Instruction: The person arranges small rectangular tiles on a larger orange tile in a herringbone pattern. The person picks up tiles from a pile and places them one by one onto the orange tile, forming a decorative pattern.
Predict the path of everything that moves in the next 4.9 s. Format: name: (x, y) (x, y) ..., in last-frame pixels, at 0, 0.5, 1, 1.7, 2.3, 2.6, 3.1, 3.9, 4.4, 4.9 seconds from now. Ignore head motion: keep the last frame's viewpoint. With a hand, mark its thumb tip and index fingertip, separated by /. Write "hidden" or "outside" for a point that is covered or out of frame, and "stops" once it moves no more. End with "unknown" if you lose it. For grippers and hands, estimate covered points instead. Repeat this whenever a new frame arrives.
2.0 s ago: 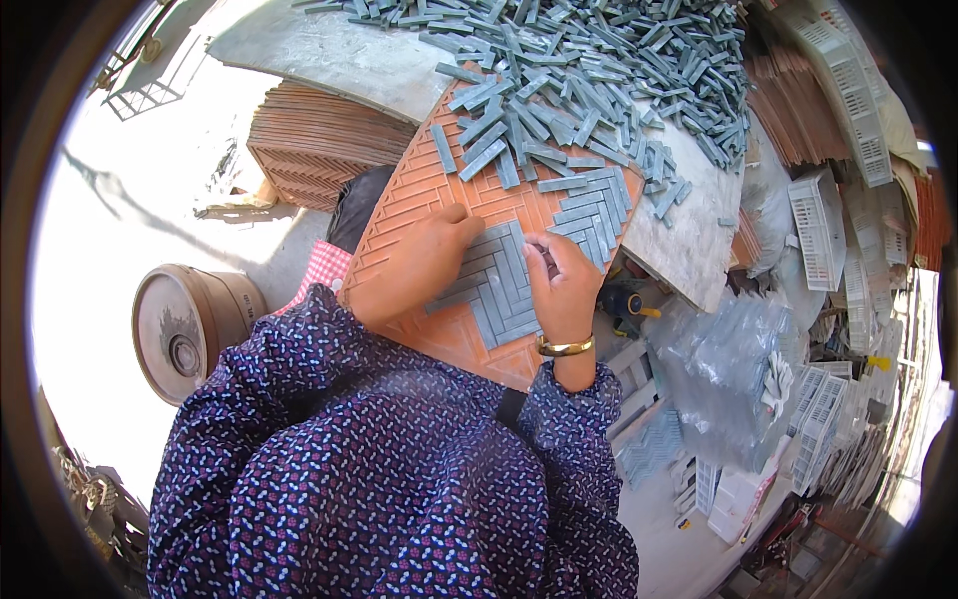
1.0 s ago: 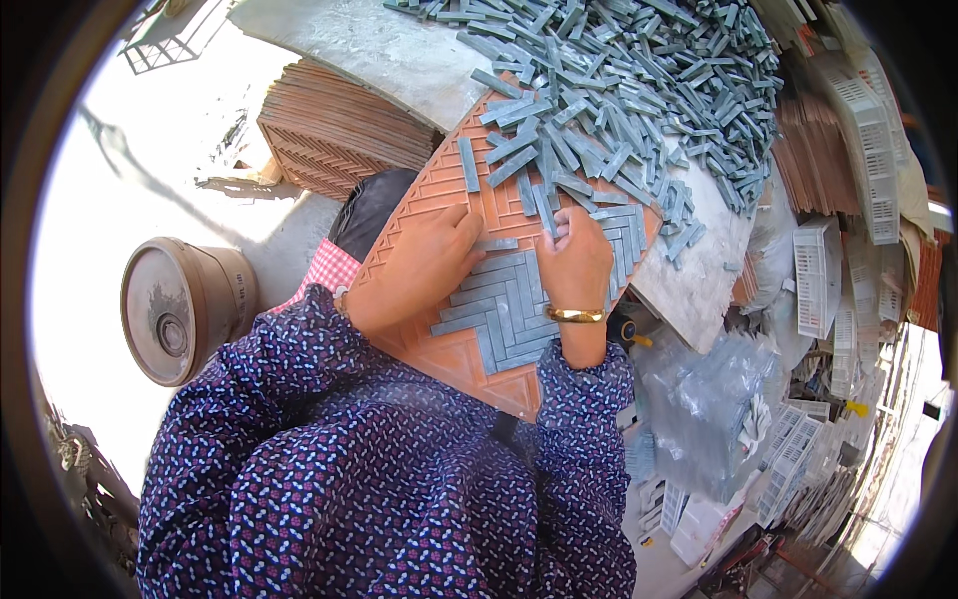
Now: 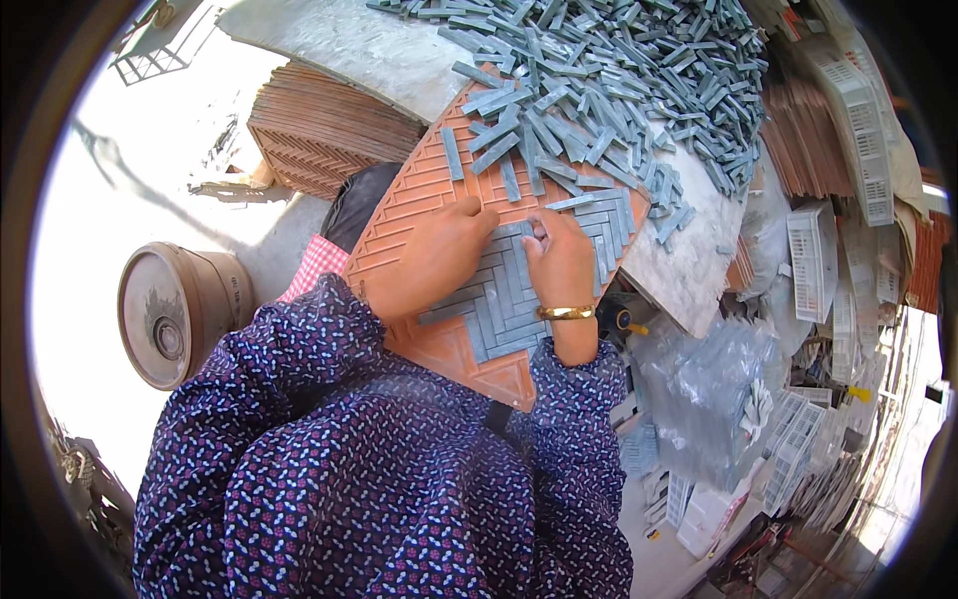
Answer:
gray-blue rectangular tile: (510, 180) (510, 180) (510, 180) (511, 181) (500, 221) (500, 221) (496, 217) (506, 217) stops
gray-blue rectangular tile: (569, 202) (569, 202) (569, 202) (569, 202) (569, 202) (569, 202) (566, 207) (537, 221) (537, 227) hidden
gray-blue rectangular tile: (564, 183) (564, 183) (564, 183) (564, 183) (564, 183) (564, 183) (564, 183) (564, 183) (564, 198) (538, 217)
left hand: (483, 240)/(483, 228) (477, 240)/(480, 227) (474, 236)/(474, 226) (467, 234)/(471, 224) (473, 232)/(476, 219) (479, 227)/(480, 216) (479, 230)/(478, 216) (469, 217)/(475, 209) (463, 213)/(469, 207) (471, 218)/(475, 209)
right hand: (524, 241)/(532, 215) (525, 235)/(531, 219) (527, 232)/(528, 217) (509, 201)/(524, 180) (525, 227)/(533, 195) (565, 261)/(569, 247) (550, 199)/(559, 200) (545, 229)/(546, 204) (549, 210)/(555, 193) (547, 231)/(551, 211)

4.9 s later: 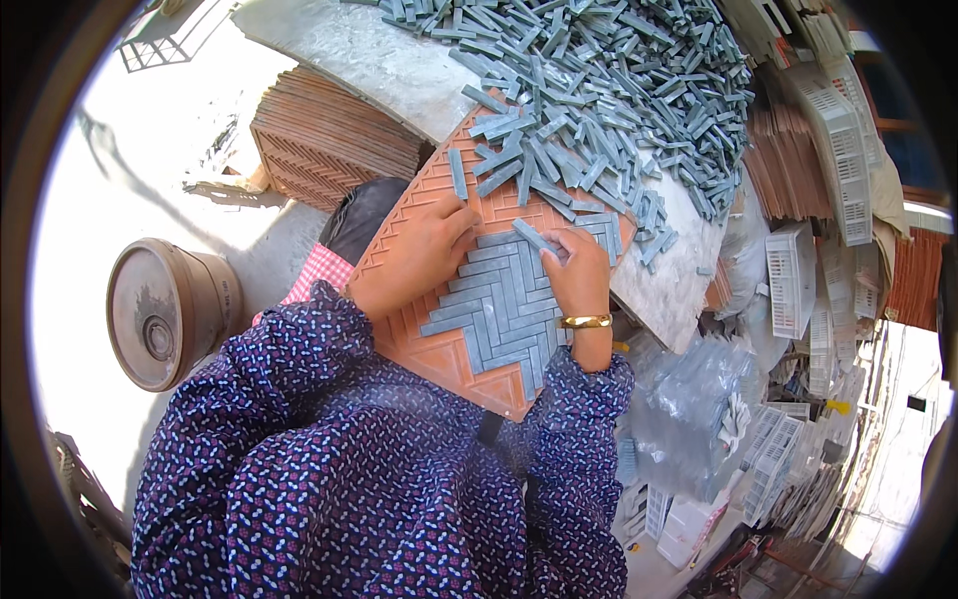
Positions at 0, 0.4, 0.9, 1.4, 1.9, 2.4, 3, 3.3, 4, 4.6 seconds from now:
gray-blue rectangular tile: (534, 237) (511, 222) stops
gray-blue rectangular tile: (548, 190) (548, 190) (552, 193) (538, 229) (538, 235) (539, 233) hidden hidden (539, 237) (539, 237)
gray-blue rectangular tile: hidden hidden hidden (550, 203) (550, 203) (550, 203) (550, 203) (550, 203) (573, 195) (549, 221)
left hand: (471, 235)/(475, 227) (486, 235)/(489, 221) (494, 224)/(500, 213) (478, 250)/(480, 237) (477, 243)/(481, 234) (487, 244)/(486, 232) (485, 239)/(482, 229) stops
right hand: (540, 249)/(545, 231) (535, 238)/(541, 218) (556, 205)/(565, 189) (539, 244)/(551, 230) (546, 233)/(546, 215) (538, 234)/(540, 227) (518, 233)/(527, 232) (520, 233)/(527, 228) (559, 199)/(571, 185) (546, 221)/(552, 205)

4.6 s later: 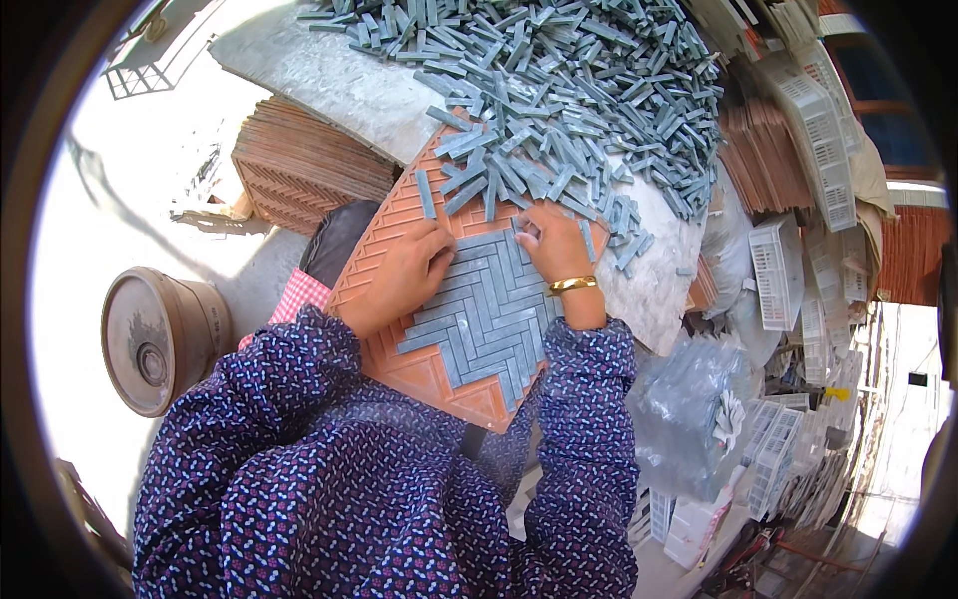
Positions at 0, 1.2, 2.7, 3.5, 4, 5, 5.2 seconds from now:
gray-blue rectangular tile: (465, 196) (465, 196) hidden (472, 195) (394, 296) (393, 315) (393, 318)
gray-blue rectangular tile: hidden (473, 245) (489, 227) stops
gray-blue rectangular tile: hidden hidden hidden (449, 172) (426, 186) (353, 304) (359, 304)
left hand: (450, 255)/(451, 249) (445, 250)/(450, 236) (471, 205)/(474, 188) (446, 197)/(438, 169) (436, 190)/(429, 182) (336, 322)/(336, 303) (338, 323)/(339, 308)
right hand: (519, 234)/(523, 219) (522, 326)/(525, 314) (539, 337)/(541, 330) (473, 201)/(493, 186) (397, 312)/(397, 276) (406, 326)/(412, 293) (409, 328)/(417, 298)

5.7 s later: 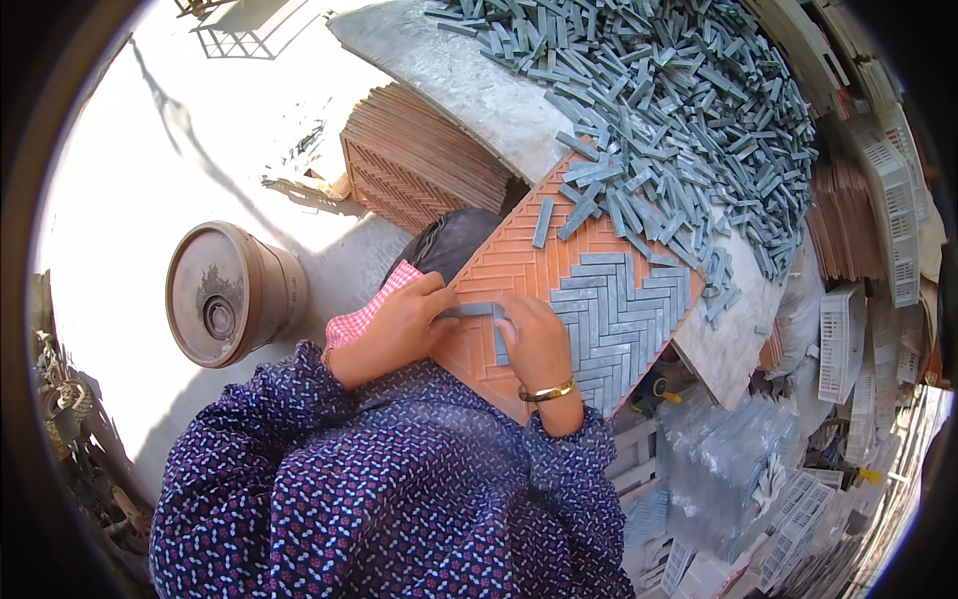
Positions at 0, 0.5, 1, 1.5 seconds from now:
gray-blue rectangular tile: (543, 223) (543, 220) (467, 297) (481, 298)
left hand: (448, 323)/(450, 309) (450, 322)/(452, 306) (446, 302)/(453, 288) (451, 307)/(463, 294)
right hand: (500, 324)/(502, 300) (535, 251)/(546, 237) (489, 305)/(488, 290) (576, 222)/(596, 208)

